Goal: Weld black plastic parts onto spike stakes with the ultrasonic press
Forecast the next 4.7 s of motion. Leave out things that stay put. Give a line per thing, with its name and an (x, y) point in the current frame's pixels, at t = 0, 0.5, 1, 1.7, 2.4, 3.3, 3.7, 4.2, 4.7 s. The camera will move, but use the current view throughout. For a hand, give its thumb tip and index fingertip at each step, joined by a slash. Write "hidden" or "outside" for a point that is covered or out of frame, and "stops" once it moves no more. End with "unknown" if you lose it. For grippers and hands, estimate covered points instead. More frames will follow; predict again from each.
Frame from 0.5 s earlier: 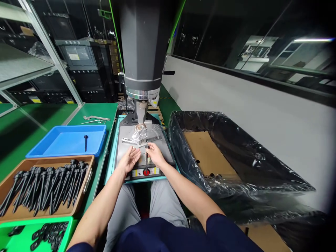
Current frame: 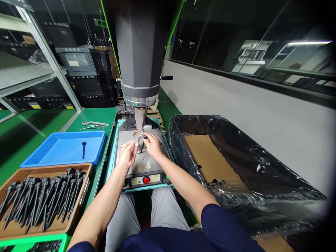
left hand: (135, 142)/(132, 143) (133, 134)/(130, 135) (133, 135)/(130, 136) (135, 136)/(126, 131) (132, 137)/(128, 135) (122, 182)/(113, 174) (121, 180)/(113, 172) (121, 167)/(115, 161) (117, 179)/(112, 174)
right hand: (145, 139)/(142, 133) (140, 133)/(139, 133) (141, 133)/(141, 132) (151, 126)/(149, 127) (152, 128)/(149, 131) (169, 176)/(173, 165) stops

